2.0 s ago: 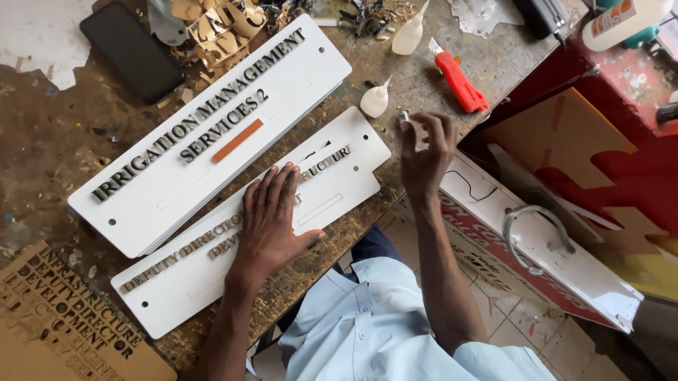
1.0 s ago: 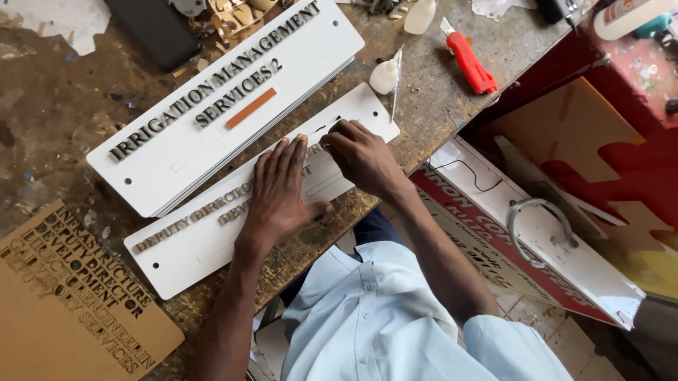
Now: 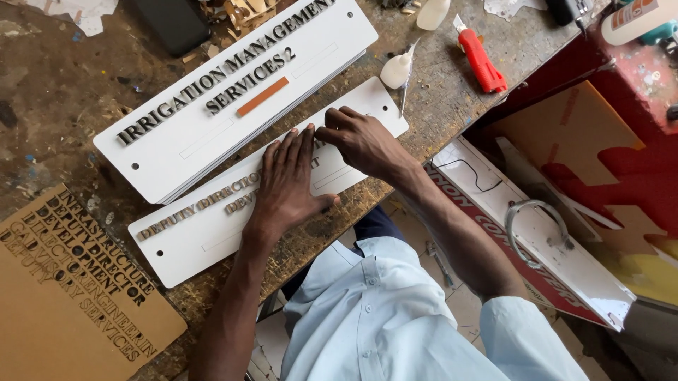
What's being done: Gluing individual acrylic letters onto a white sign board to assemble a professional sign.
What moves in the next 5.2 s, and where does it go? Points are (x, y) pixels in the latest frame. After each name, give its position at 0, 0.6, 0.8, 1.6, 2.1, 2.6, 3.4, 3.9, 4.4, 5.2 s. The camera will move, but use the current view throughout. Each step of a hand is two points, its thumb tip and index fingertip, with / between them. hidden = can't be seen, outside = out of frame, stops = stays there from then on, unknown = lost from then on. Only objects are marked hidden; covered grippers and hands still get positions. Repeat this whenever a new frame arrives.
right hand: (330, 136)/(323, 141) (332, 134)/(324, 141) (331, 135)/(324, 141) (334, 135)/(326, 137) (330, 136)/(323, 140) (324, 139)/(322, 140) (335, 136)/(336, 134) (422, 91)/(420, 91) (424, 96)/(426, 92) (329, 137)/(326, 141)

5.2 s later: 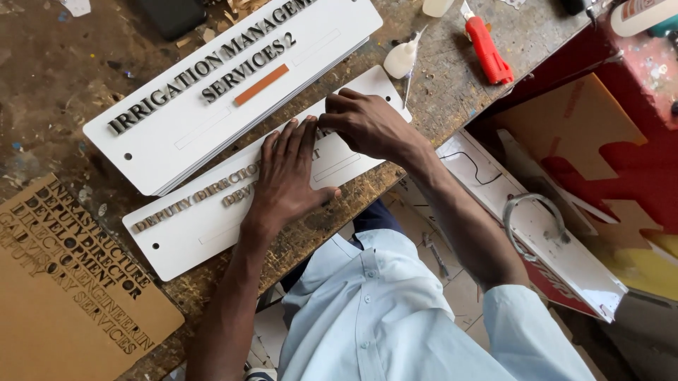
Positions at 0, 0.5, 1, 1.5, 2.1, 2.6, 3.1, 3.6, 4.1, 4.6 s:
right hand: (331, 128)/(327, 132) (331, 128)/(325, 132) (331, 128)/(329, 128) (327, 133)/(326, 129) (329, 131)/(328, 129) (327, 133)/(328, 129) (331, 132)/(332, 128) (436, 84)/(432, 83) (433, 84)/(432, 83) (321, 141)/(318, 135)

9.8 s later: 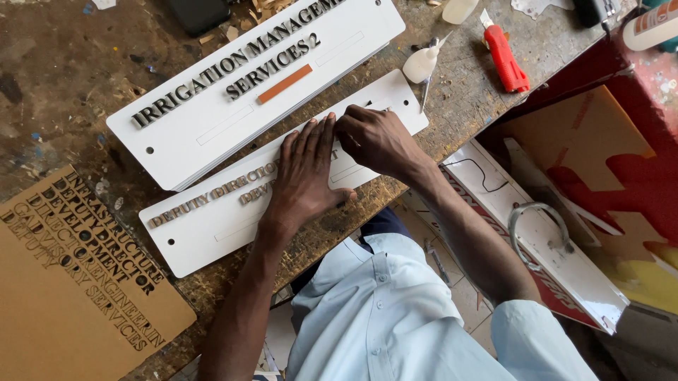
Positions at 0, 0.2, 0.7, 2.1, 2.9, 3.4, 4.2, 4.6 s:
right hand: (339, 140)/(338, 133) (340, 142)/(337, 136) (339, 142)/(338, 136) (343, 143)/(339, 139) (341, 141)/(345, 130) (363, 125)/(360, 121) (455, 92)/(452, 89) (454, 94)/(454, 83)

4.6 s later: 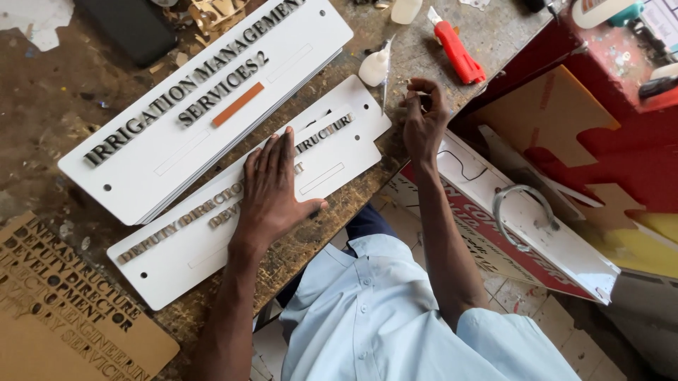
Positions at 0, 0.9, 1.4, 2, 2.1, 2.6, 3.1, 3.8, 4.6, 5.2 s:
left hand: (331, 210)/(289, 132) (317, 205)/(286, 129) (321, 207)/(286, 128) (333, 212)/(286, 128) (332, 214)/(285, 127) (331, 213)/(283, 126) (324, 210)/(277, 125) (325, 208)/(278, 125) stops
right hand: (412, 93)/(410, 82) (300, 154)/(297, 150) (302, 156)/(298, 153) (321, 151)/(318, 153) (326, 151)/(324, 145) (304, 157)/(298, 153) (300, 157)/(294, 157) (308, 156)/(293, 156) (311, 155)/(286, 155) (314, 156)/(297, 153)

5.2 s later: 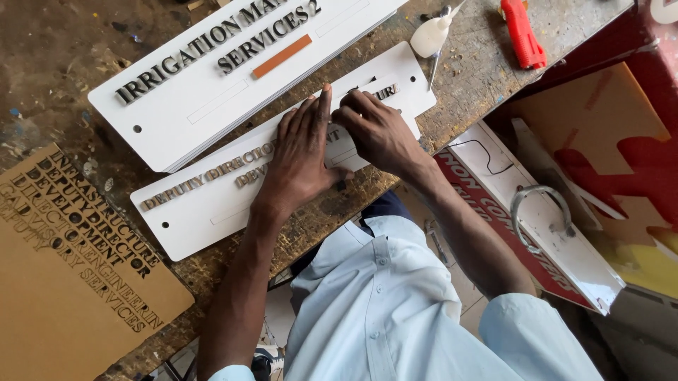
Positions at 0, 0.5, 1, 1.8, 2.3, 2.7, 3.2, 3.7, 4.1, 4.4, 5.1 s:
right hand: (349, 125)/(333, 119) (347, 124)/(323, 117) (348, 122)/(327, 116) (349, 119)/(338, 111) (339, 122)/(337, 118) (338, 121)/(338, 117) (336, 114)/(338, 118) (337, 119)/(335, 120) (339, 105)/(342, 105) (338, 116)/(338, 115) (362, 100)/(361, 102)

